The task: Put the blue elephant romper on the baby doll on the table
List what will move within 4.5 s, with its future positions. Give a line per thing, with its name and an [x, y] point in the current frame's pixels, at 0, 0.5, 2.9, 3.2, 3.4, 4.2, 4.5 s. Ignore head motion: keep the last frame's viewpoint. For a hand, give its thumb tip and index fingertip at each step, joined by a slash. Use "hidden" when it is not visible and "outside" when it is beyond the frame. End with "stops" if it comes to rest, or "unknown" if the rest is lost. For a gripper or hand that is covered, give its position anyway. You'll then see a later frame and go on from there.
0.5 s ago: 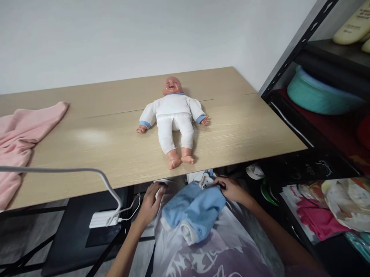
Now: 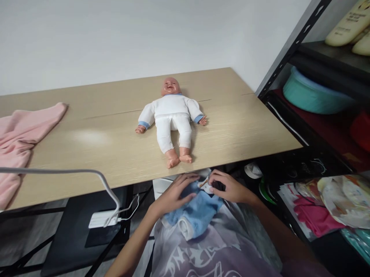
blue elephant romper: [195, 208] [202, 213] [182, 130] [183, 130] [181, 128] [179, 129] [174, 138]
left hand: [196, 196]/[202, 179] [191, 203]/[185, 192] [166, 124]/[181, 123] [175, 123]/[182, 125] [177, 125]/[182, 127] [176, 137]/[177, 133] [164, 143]/[165, 140]
right hand: [210, 188]/[210, 187] [197, 187]/[196, 178] [185, 115]/[179, 129] unknown

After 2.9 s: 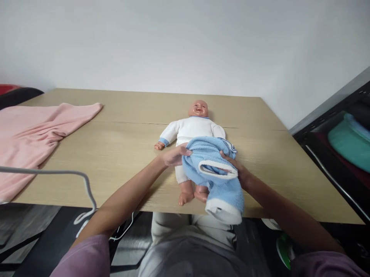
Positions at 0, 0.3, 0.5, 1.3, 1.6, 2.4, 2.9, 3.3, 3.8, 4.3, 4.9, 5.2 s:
blue elephant romper: [213, 171] [212, 167] [211, 166] [207, 166] [200, 176] [193, 199] [193, 199] [191, 195] [194, 181] [195, 171] [201, 173] [206, 168]
left hand: [193, 154]/[206, 152] [201, 153]/[206, 154] [204, 157]/[206, 157] [201, 172]/[201, 164] [185, 175]/[185, 169] [180, 192]/[179, 190] [182, 197]/[184, 194] [181, 196]/[185, 184] [177, 177]/[178, 175] [175, 178]/[177, 165] [203, 167]/[204, 162] [211, 160]/[213, 162]

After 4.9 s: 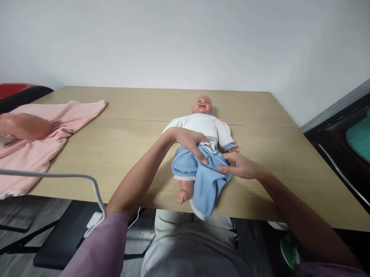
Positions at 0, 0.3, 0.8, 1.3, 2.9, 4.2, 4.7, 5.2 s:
blue elephant romper: [203, 172] [208, 170] [210, 172] [210, 163] [209, 164] [217, 193] [220, 189] [220, 175]
left hand: [206, 166]/[207, 160] [214, 158]/[217, 161] [200, 174]/[209, 171] [203, 164]/[217, 163] [210, 169]/[213, 169] [213, 186]/[212, 178] [215, 186]/[216, 176] [217, 179]/[224, 164]
right hand: [216, 170]/[213, 166] [222, 158]/[212, 157] [228, 158]/[225, 164] [233, 168]/[212, 166] [213, 168]/[213, 164] [215, 203]/[218, 191] [229, 192]/[231, 184] [233, 182]/[241, 174]

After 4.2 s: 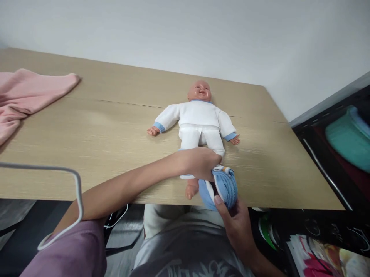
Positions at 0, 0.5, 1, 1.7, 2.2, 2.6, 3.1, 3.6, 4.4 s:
blue elephant romper: [216, 185] [218, 181] [219, 167] [208, 163] [206, 159] [206, 156] [205, 151] [203, 147] [201, 142]
left hand: [213, 179]/[210, 170] [215, 179]/[214, 168] [217, 171]/[224, 156] [201, 164]/[197, 152] [192, 152]/[194, 147] [194, 154]/[195, 145] [192, 130]/[189, 130] [189, 126]/[184, 127] unknown
right hand: [216, 195]/[217, 183] [229, 184]/[228, 176] [233, 173]/[239, 165] [232, 173]/[230, 162] [224, 156]/[223, 155] [222, 144]/[224, 146] [221, 133]/[224, 134] [219, 128]/[221, 133] [216, 124]/[219, 125]

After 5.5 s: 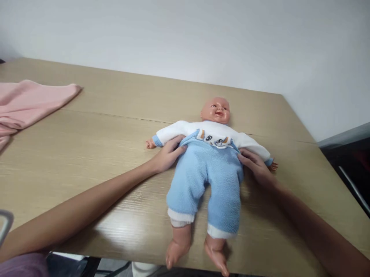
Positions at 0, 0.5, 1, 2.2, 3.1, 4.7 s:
baby doll in white outfit: [210, 154] [209, 152] [209, 154] [208, 155] [205, 152] [191, 156]
left hand: [190, 146]/[189, 148] [188, 140]/[187, 144] [187, 150]/[184, 149] [183, 141]/[182, 142] [181, 140]/[180, 141] [170, 124]/[171, 129]

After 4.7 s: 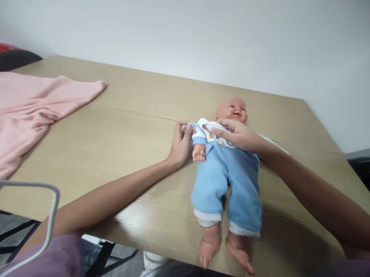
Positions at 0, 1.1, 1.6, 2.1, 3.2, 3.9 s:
right hand: [210, 130]/[213, 135] [223, 124]/[224, 127] [226, 123]/[224, 124] [227, 121]/[224, 124] [275, 167]/[278, 153] [265, 140]/[276, 133]

